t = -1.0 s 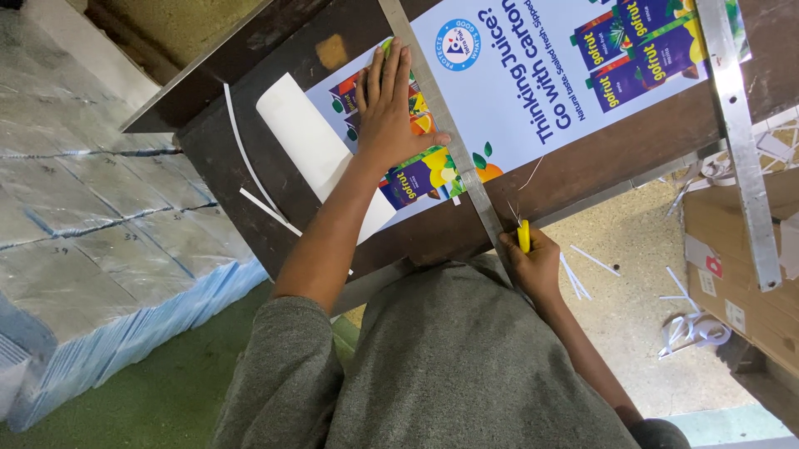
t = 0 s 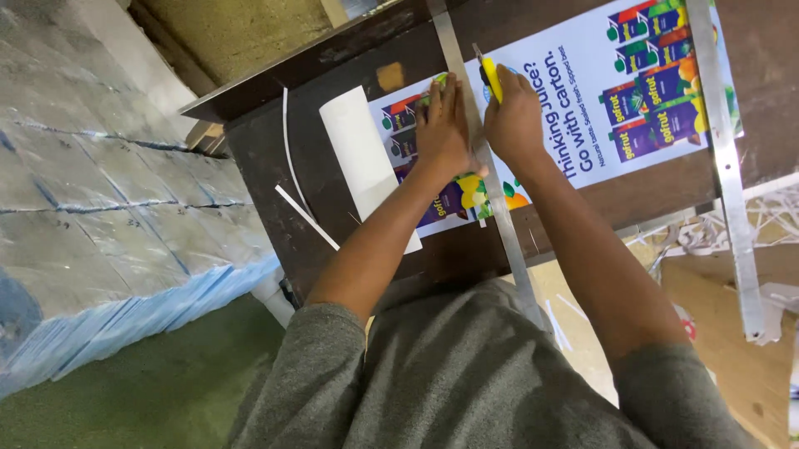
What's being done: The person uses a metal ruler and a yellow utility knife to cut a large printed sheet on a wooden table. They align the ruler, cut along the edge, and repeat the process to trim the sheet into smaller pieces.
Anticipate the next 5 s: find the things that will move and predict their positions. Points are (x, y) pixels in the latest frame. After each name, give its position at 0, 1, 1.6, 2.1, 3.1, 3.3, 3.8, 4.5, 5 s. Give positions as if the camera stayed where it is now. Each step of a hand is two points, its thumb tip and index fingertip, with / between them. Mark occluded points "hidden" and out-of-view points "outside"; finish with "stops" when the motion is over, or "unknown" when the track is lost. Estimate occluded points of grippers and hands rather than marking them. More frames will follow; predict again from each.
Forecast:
yellow utility knife: (492, 77) (478, 93) (510, 201) (531, 249) (508, 277) stops
flat metal ruler: (488, 162) (485, 163) (486, 171) (487, 171) (475, 168) (475, 168) (473, 172) stops
printed juice poster: (409, 162) (405, 164) (396, 163) (396, 165) (389, 172) stops
left hand: (484, 175)/(455, 82) (483, 173)/(456, 81) (484, 173)/(458, 80) (478, 175)/(455, 83) (475, 159)/(450, 95) (475, 159)/(450, 95) (473, 169)/(444, 94) stops
right hand: (501, 100)/(499, 65) (490, 114)/(478, 82) (521, 222)/(511, 186) (541, 276)/(538, 236) (502, 277)/(513, 267) (501, 276)/(512, 269) (496, 278)/(508, 256) stops

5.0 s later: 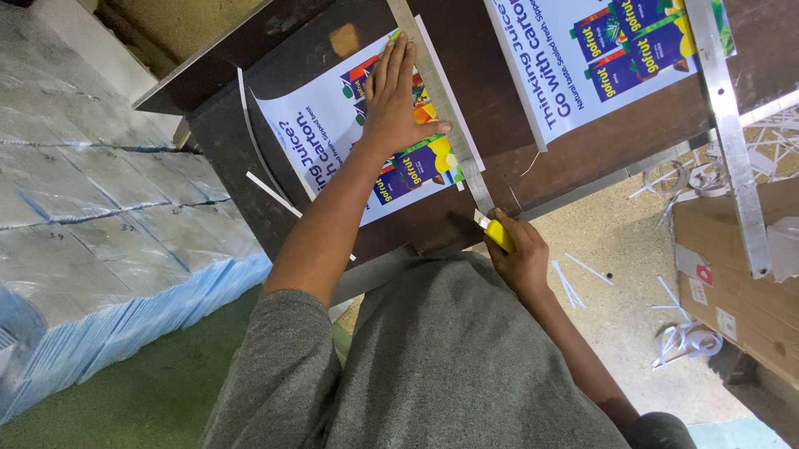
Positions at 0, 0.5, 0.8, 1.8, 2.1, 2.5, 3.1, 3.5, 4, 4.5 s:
yellow utility knife: (497, 232) (485, 143) (444, 30) (437, 38) (456, 86) (493, 180) (520, 218) (506, 237) (657, 270) outside
flat metal ruler: (453, 131) (460, 131) (465, 135) (455, 122) (459, 124) (464, 139) (461, 129) (463, 128) (739, 43) outside
printed juice poster: (362, 135) (367, 134) (373, 132) (368, 131) (364, 125) (359, 127) (354, 130) (341, 146) (247, 151) (592, 20)
left hand: (455, 123)/(412, 44) (455, 133)/(415, 40) (460, 135)/(421, 39) (453, 127)/(418, 37) (458, 129)/(416, 31) (456, 128)/(412, 32) (376, 135)/(350, 54) (271, 188)/(255, 194) (185, 226)/(173, 207) (517, 80)/(506, 68)
right hand: (486, 237)/(497, 211) (487, 162)/(493, 117) (455, 51)/(452, 14) (442, 59)/(438, 25) (467, 104)/(453, 72) (499, 195)/(487, 160) (522, 243)/(527, 219) (509, 243)/(521, 223) (652, 263)/(686, 241) outside

